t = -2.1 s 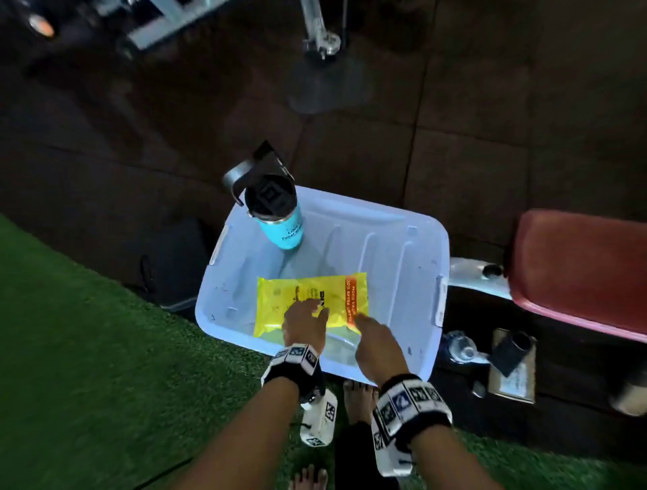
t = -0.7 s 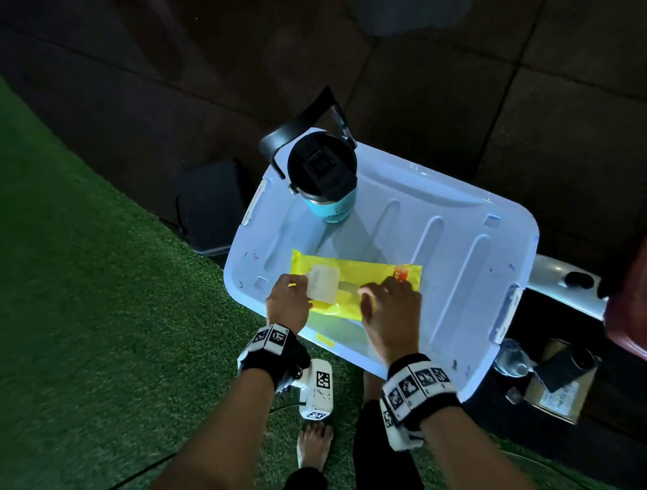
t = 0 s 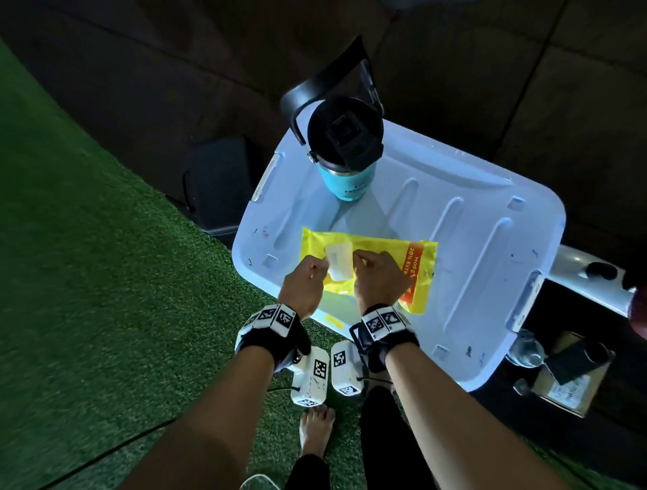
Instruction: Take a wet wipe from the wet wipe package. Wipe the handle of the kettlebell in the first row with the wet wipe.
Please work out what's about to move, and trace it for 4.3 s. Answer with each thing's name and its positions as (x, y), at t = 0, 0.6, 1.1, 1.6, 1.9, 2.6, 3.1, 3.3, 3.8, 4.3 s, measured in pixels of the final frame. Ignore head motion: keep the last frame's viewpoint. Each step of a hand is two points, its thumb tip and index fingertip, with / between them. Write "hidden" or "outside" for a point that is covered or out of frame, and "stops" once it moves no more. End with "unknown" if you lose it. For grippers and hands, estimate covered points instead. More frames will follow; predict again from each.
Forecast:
yellow wet wipe package: (368, 269) (369, 271) (369, 271) (370, 269) (367, 269) (371, 289) hidden hidden hidden hidden
white wet wipe: hidden (389, 264) (357, 251) (407, 266) (410, 278) (585, 468) outside outside outside outside
left hand: (325, 262)/(327, 270) (326, 261)/(327, 267) (327, 262)/(330, 266) (344, 261)/(345, 267) (388, 285)/(387, 271) (423, 380)/(430, 344) outside outside outside outside
right hand: (358, 253)/(351, 256) (410, 269)/(411, 272) (360, 255)/(366, 249) (419, 276)/(413, 270) (421, 290)/(413, 283) (583, 460)/(581, 452) outside outside outside outside

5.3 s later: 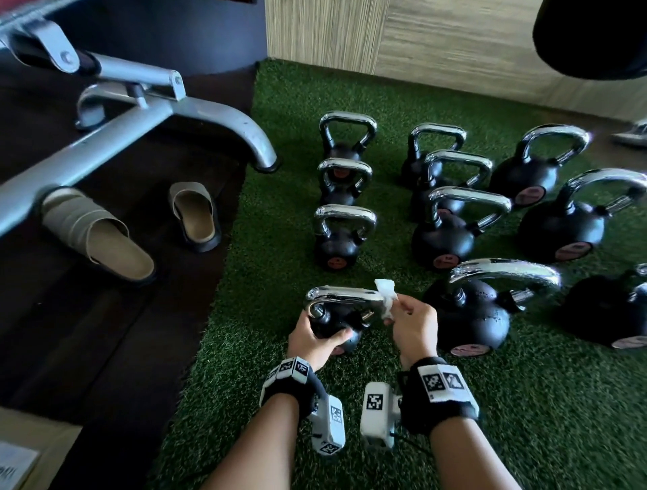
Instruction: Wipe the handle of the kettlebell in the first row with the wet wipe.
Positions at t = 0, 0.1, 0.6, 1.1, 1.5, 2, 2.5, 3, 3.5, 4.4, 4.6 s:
white wet wipe: (385, 295) (386, 301) (378, 330) (359, 324) (327, 314) (351, 300) (310, 300) (309, 312) (323, 290) (337, 284) (340, 287)
small black kettlebell with chrome handle: (340, 318) (340, 318) (341, 318) (339, 320) (339, 320) (354, 320) (342, 319) (342, 320) (334, 314) stops
left hand: (349, 334)/(324, 313) (350, 335)/(325, 313) (341, 335)/(318, 335) (351, 320)/(361, 327) (324, 317)/(325, 303) (340, 291)/(352, 282) (300, 300)/(304, 286) (308, 317)/(305, 309) (324, 282)/(321, 287) (337, 285)/(337, 275) (339, 290)/(337, 281)
right hand: (392, 300)/(384, 299) (391, 304)/(383, 303) (379, 333)/(381, 332) (368, 336)/(377, 325) (361, 338)/(380, 332) (344, 316)/(355, 322) (345, 316)/(357, 320) (348, 315)/(360, 320) (362, 371)/(350, 349) (338, 322)/(343, 317) (339, 322)/(342, 319)

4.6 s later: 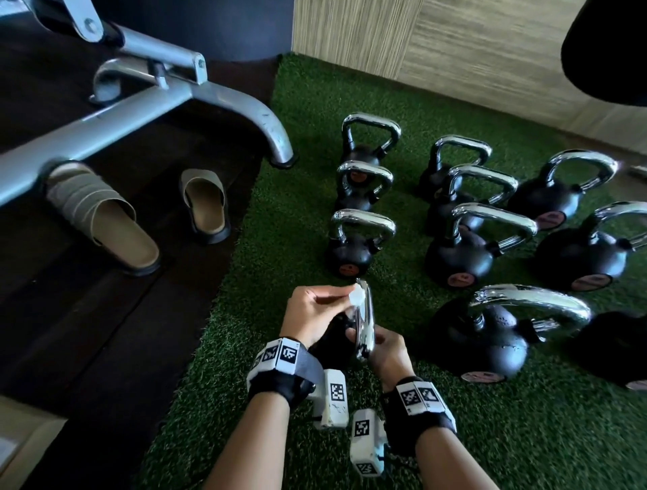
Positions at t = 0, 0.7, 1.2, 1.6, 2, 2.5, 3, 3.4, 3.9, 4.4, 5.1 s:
white wet wipe: (356, 298) (346, 365) (333, 340) (354, 310) (359, 320) (390, 318) (360, 309) (365, 305) (367, 291) (346, 307) (339, 337)
small black kettlebell with chrome handle: (348, 327) (351, 322) (348, 326) (347, 336) (347, 336) (353, 325) (344, 322) (345, 324) (346, 322) (339, 317) (329, 315)
left hand: (354, 302)/(353, 292) (347, 359)/(350, 347) (334, 341)/(336, 329) (351, 313)/(350, 301) (333, 316)/(329, 289) (372, 369)/(338, 303) (354, 360)/(345, 308) (351, 366)/(343, 309) (349, 364)/(340, 301) (349, 360)/(341, 308) (350, 356)/(345, 329)
right hand: (348, 334)/(351, 330) (345, 337)/(349, 334) (361, 333)/(361, 324) (363, 305)/(363, 288) (365, 318)/(364, 299) (395, 319)/(402, 304) (355, 302)/(356, 297) (358, 297)/(354, 296) (365, 287)/(362, 277) (345, 302)/(343, 292) (335, 328)/(329, 317)

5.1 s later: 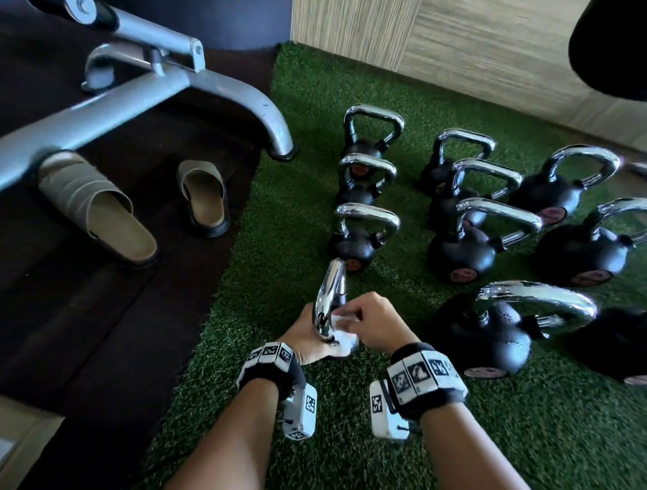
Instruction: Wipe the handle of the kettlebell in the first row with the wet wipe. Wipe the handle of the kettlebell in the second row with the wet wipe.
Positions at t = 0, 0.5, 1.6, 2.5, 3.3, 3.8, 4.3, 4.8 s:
white wet wipe: (344, 333) (346, 336) (367, 296) (341, 302) (400, 324) (412, 314) (430, 209) (414, 205)
small black kettlebell with chrome handle: (333, 310) (340, 316) (347, 316) (348, 319) (353, 322) stops
left hand: (355, 352)/(349, 324) (349, 363)/(349, 309) (352, 363)/(343, 306) (355, 364)/(349, 310) (342, 327)/(329, 315) (294, 303)/(321, 287) (330, 225)/(333, 197) (345, 247)/(342, 216)
right hand: (340, 324)/(334, 313) (338, 326)/(329, 324) (356, 297)/(380, 300) (365, 292)/(369, 291) (391, 315)/(393, 309) (405, 309)/(396, 294) (427, 213)/(424, 199) (417, 206)/(415, 193)

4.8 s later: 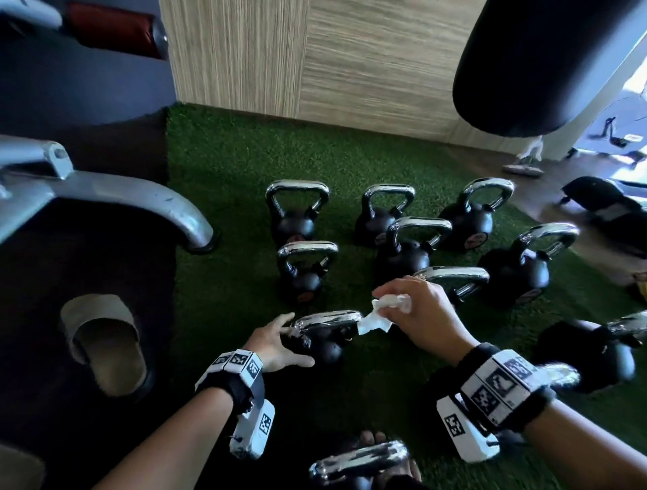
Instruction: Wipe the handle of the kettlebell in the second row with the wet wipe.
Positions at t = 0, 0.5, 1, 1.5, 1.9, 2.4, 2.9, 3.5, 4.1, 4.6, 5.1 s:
white wet wipe: (381, 313) (333, 323) (350, 324) (360, 334) (379, 302) (333, 292) (324, 299) (318, 311) (294, 327) (294, 332) (313, 307)
small black kettlebell with chrome handle: (322, 338) (318, 335) (324, 333) (334, 330) (336, 327) (336, 327) (336, 327) (329, 335) (327, 337) (327, 336) (323, 331)
left hand: (312, 365)/(295, 317) (327, 353)/(316, 341) (326, 354)/(320, 335) (326, 355)/(316, 334) (275, 340)/(287, 315) (322, 274)/(338, 289) (319, 296)/(325, 289) (320, 313)/(324, 305) (288, 334)/(290, 325) (299, 350)/(298, 339) (315, 311)/(317, 310)
right hand: (384, 313)/(378, 300) (335, 315)/(325, 306) (358, 317)/(345, 310) (368, 333)/(355, 324) (381, 297)/(379, 292) (333, 288)/(337, 280) (362, 313)/(366, 280) (338, 348)/(342, 337) (339, 347)/(342, 337) (339, 350)/(345, 341) (335, 361)/(328, 354)

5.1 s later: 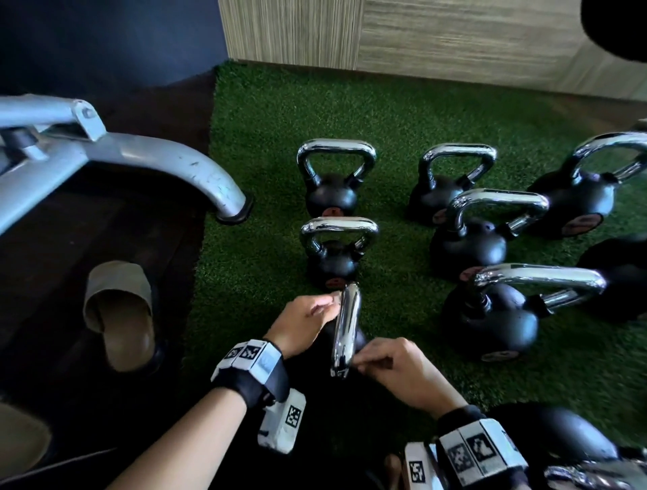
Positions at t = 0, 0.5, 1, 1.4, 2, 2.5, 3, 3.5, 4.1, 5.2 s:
white wet wipe: (337, 300) (349, 292) (344, 288) (337, 314) (325, 367) (315, 332) (330, 304) (381, 291) (361, 301) (330, 289)
small black kettlebell with chrome handle: (342, 335) (345, 335) (338, 333) (342, 335) (344, 333) (342, 336) (342, 336) (342, 336) (341, 332) (331, 317)
left hand: (338, 306)/(343, 302) (350, 297)/(353, 287) (346, 286)/(349, 278) (343, 316)/(343, 310) (330, 373)/(332, 360) (311, 342)/(315, 328) (333, 300)/(327, 290) (307, 340)/(324, 302) (354, 384)/(343, 314) (345, 363)/(342, 307)
right hand: (357, 370)/(347, 363) (346, 354)/(351, 330) (345, 353)/(349, 324) (344, 352)/(349, 326) (343, 354)/(349, 327) (370, 318)/(361, 303) (342, 318)/(341, 288) (388, 301)/(391, 286) (359, 305)/(363, 297) (336, 294)/(334, 282)

